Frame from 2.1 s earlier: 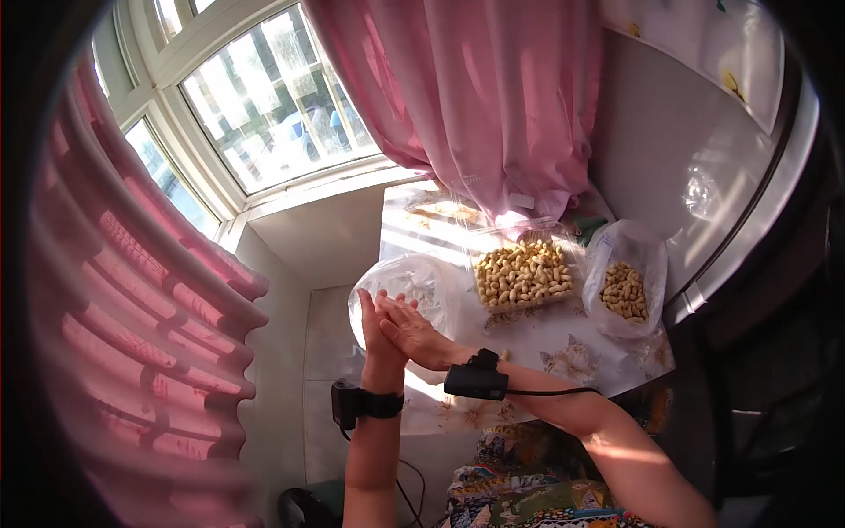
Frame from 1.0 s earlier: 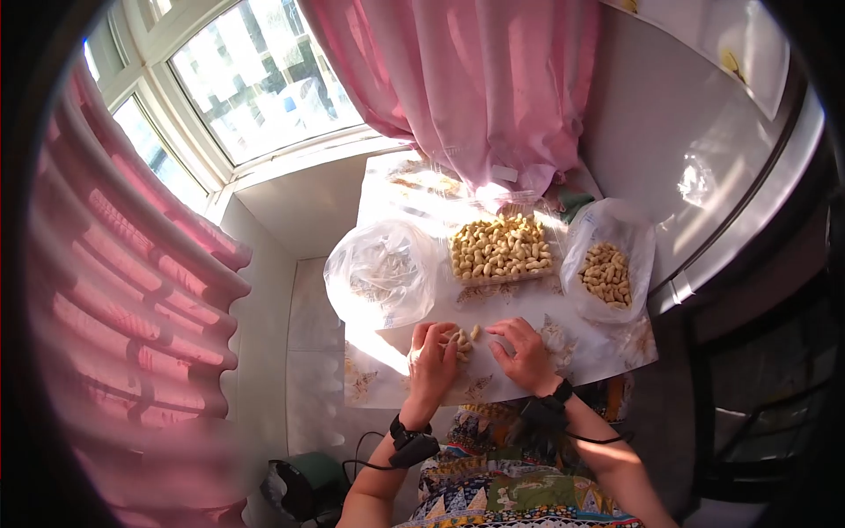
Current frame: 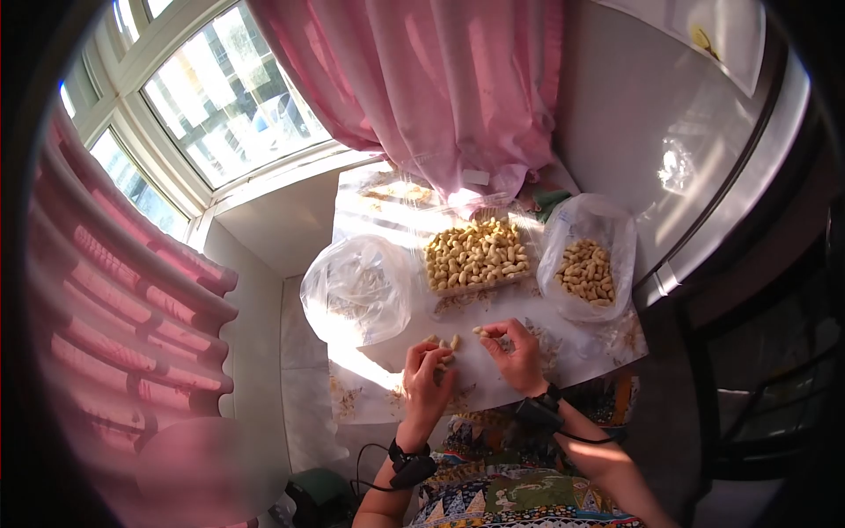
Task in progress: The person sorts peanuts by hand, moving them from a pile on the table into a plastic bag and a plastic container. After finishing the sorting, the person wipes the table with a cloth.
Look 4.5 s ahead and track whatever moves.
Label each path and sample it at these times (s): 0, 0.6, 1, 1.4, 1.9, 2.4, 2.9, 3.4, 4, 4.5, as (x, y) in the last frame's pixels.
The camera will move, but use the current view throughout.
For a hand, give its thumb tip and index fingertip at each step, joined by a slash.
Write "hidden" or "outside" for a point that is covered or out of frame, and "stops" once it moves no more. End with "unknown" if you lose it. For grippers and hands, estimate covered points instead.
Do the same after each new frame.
peanut in shell: (479, 331) (498, 264) hidden hidden hidden hidden hidden hidden hidden hidden
left hand: (453, 371)/(447, 353) (447, 352)/(446, 343) (440, 354)/(440, 343) (450, 353)/(450, 343) (453, 353)/(453, 343) (454, 353)/(452, 344) (454, 353)/(452, 344) (431, 357)/(433, 339) (437, 353)/(442, 340) (442, 348)/(446, 342)
right hand: (483, 340)/(486, 330) (493, 282)/(495, 271) (458, 358)/(450, 335) (465, 355)/(458, 342) (465, 350)/(463, 340) (474, 341)/(477, 339) (471, 341)/(479, 334) (471, 320)/(470, 303) (462, 343)/(459, 337) (490, 340)/(489, 329)

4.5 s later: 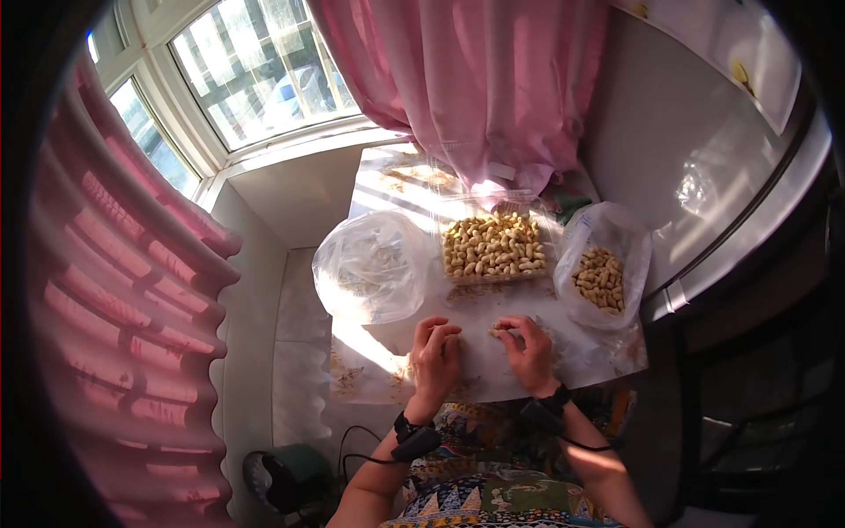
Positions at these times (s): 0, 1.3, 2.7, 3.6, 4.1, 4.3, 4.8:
peanut in shell: (498, 333) (496, 335) (510, 362) hidden hidden hidden hidden
peanut in shell: hidden hidden (467, 340) (466, 343) (511, 366) (506, 368) (511, 375)
left hand: (452, 336)/(456, 330) (461, 342)/(459, 332) (501, 365)/(501, 353) (457, 345)/(455, 331) (500, 367)/(498, 355) (504, 374)/(493, 349) (504, 374)/(498, 356)
right hand: (501, 333)/(502, 322) (502, 333)/(507, 323) (508, 369)/(514, 358) (512, 376)/(517, 366) (526, 367)/(523, 358) (523, 370)/(521, 365) (519, 377)/(518, 368)

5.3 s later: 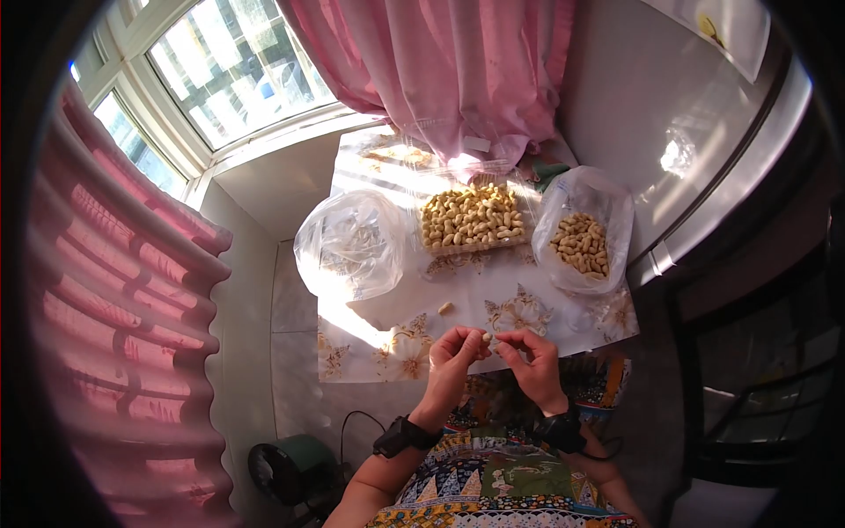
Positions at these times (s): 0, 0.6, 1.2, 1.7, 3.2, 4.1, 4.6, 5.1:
peanut in shell: (488, 339) (576, 280) (508, 334) (542, 312) hidden hidden hidden hidden
peanut in shell: (445, 308) (445, 308) (445, 308) (445, 308) (490, 343) (549, 312) (593, 243) hidden
left hand: (475, 332)/(483, 336) (489, 341)/(489, 333) (496, 343)/(495, 333) (480, 335)/(478, 329) (486, 344)/(480, 329) (466, 340)/(463, 331) (420, 343)/(418, 337) (394, 322)/(391, 317)
right hand: (500, 345)/(497, 337) (578, 283)/(581, 274) (512, 335)/(513, 327) (542, 317)/(546, 310) (496, 348)/(500, 338) (546, 315)/(551, 310) (591, 249)/(596, 241) (573, 208)/(578, 189)

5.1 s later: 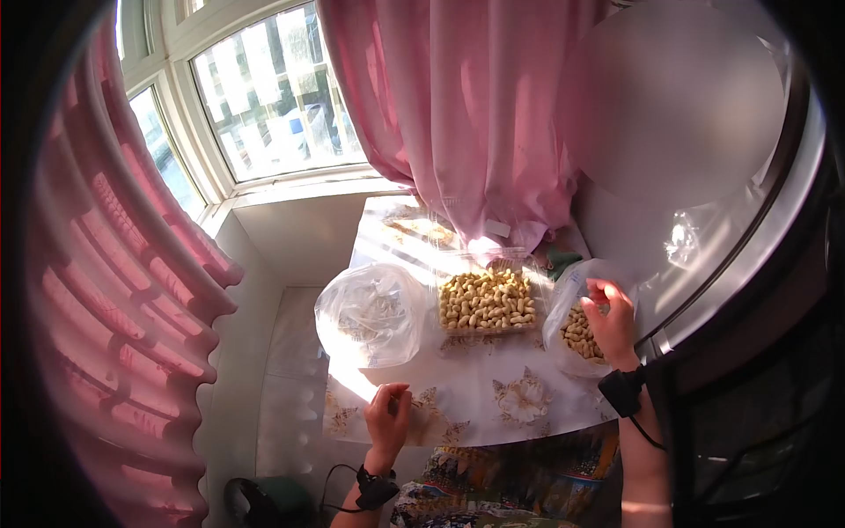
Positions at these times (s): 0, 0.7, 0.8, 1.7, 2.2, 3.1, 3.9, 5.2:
bowl lined with white plastic bag: (370, 315) (370, 315) (370, 315) (370, 315) (302, 331) (266, 369) (383, 318) (383, 300)
green and pink cloth: (561, 261) (556, 264) (557, 263) (496, 307) (397, 343) (406, 262) (416, 378) (498, 369)
left hand: (406, 392)/(403, 387) (415, 393)/(408, 387) (417, 392)/(410, 387) (361, 363)/(342, 338) (294, 384)/(266, 357) (267, 423)/(239, 399) (366, 359)/(346, 337) (434, 376)/(427, 352)
right hand: (584, 301)/(590, 283) (557, 279)/(558, 258) (563, 271)/(560, 259) (502, 300)/(502, 280) (403, 375)/(390, 351) (381, 274)/(398, 250) (406, 397)/(403, 365) (504, 377)/(496, 364)

